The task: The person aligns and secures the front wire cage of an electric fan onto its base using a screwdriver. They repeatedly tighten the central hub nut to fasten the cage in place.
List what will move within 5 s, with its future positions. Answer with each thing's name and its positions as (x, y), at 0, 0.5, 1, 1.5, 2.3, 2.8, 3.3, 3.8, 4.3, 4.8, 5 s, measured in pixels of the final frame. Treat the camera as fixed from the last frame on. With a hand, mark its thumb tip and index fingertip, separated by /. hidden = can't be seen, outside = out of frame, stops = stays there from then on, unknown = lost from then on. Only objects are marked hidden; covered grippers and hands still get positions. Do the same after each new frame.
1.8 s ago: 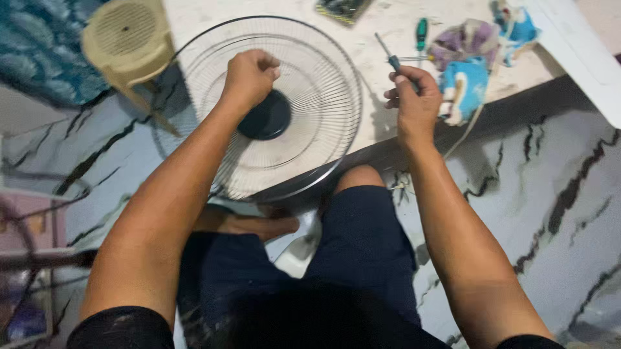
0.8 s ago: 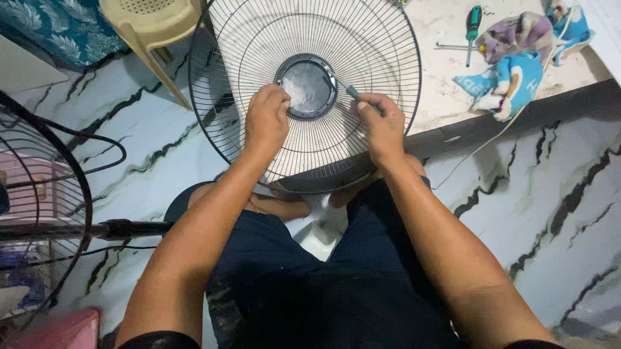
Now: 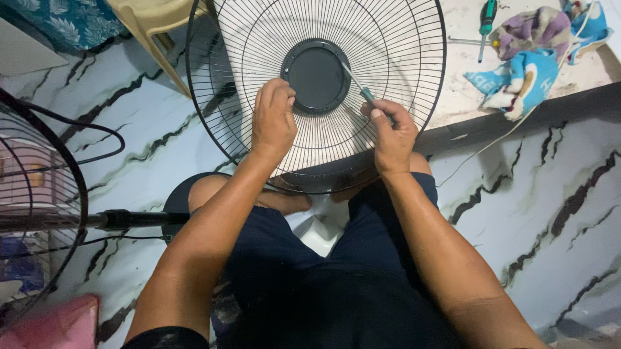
dark green-handled screwdriver: (368, 95) (363, 96) (354, 88) (350, 95) (342, 110) (354, 105) (347, 84) (349, 82) (346, 102) stops
left hand: (291, 99)/(291, 92) (297, 104)/(299, 97) (293, 103)/(299, 95) (299, 93)/(303, 92) (300, 89)/(309, 82) (303, 85)/(307, 85) (311, 88)/(315, 82) (310, 90)/(314, 85) (308, 96)/(312, 90) (303, 99)/(311, 93) (302, 100)/(310, 91)
right hand: (374, 112)/(373, 103) (371, 112)/(369, 103) (365, 98)/(362, 92) (358, 106)/(355, 99) (348, 132)/(344, 117) (358, 115)/(357, 103) (349, 87)/(352, 79) (348, 86)/(351, 77) (354, 110)/(351, 98) stops

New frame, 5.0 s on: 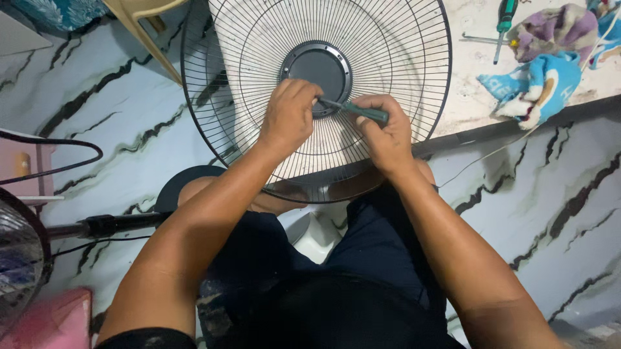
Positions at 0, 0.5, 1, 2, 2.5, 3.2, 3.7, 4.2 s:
left hand: (309, 103)/(318, 95) (309, 100)/(316, 94) (310, 95)/(316, 93) (319, 94)/(324, 86) (317, 100)/(320, 94) (312, 98)/(315, 96) (319, 110)/(321, 106) (320, 110)/(321, 105)
right hand: (361, 120)/(359, 107) (360, 118)/(359, 105) (359, 117)/(364, 104) (359, 124)/(367, 113) (368, 116)/(375, 107) stops

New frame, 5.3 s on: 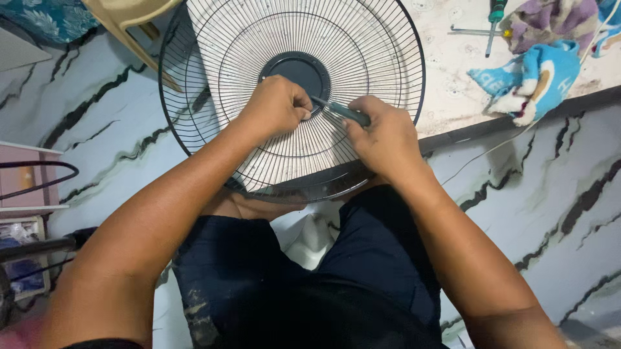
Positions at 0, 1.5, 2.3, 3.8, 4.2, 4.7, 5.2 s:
dark green-handled screwdriver: (342, 111) (347, 106) (344, 104) (339, 118) (332, 128) (335, 131) (328, 129)
left hand: (310, 115)/(309, 110) (290, 102)/(298, 97) (286, 111)/(297, 99) (292, 108)/(301, 106) (289, 107)/(297, 101) (285, 93)/(291, 94) (282, 95)/(289, 89)
right hand: (348, 121)/(352, 108) (357, 102)/(360, 91) (356, 105)/(359, 94) (347, 123)/(347, 109) (331, 132)/(339, 123) (334, 133)/(342, 126) (325, 134)/(332, 126)

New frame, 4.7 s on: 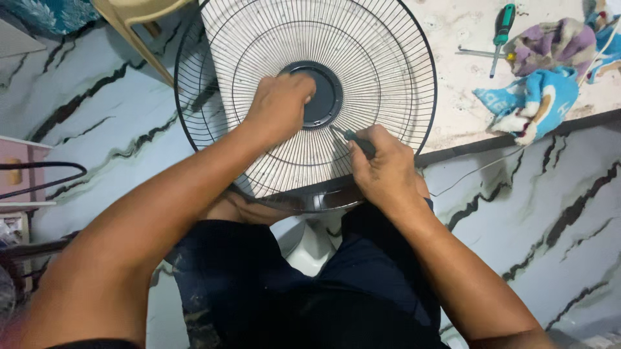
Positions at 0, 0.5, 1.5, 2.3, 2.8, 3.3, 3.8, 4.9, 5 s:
dark green-handled screwdriver: (353, 139) (346, 136) (342, 152) (335, 154) (343, 151) (349, 147) (346, 137) stops
left hand: (302, 96)/(307, 97) (297, 97)/(305, 92) (293, 109)/(301, 100) (294, 112)/(299, 106) (301, 102)/(310, 76) (309, 98)/(315, 83) (309, 100)/(315, 83) (306, 104)/(313, 87) (305, 105)/(313, 87)
right hand: (352, 140)/(360, 135) (343, 141)/(351, 134) (339, 161)/(346, 154) (333, 170)/(338, 160) (341, 168)/(348, 160) (346, 157)/(353, 146) (340, 157)/(348, 143) stops

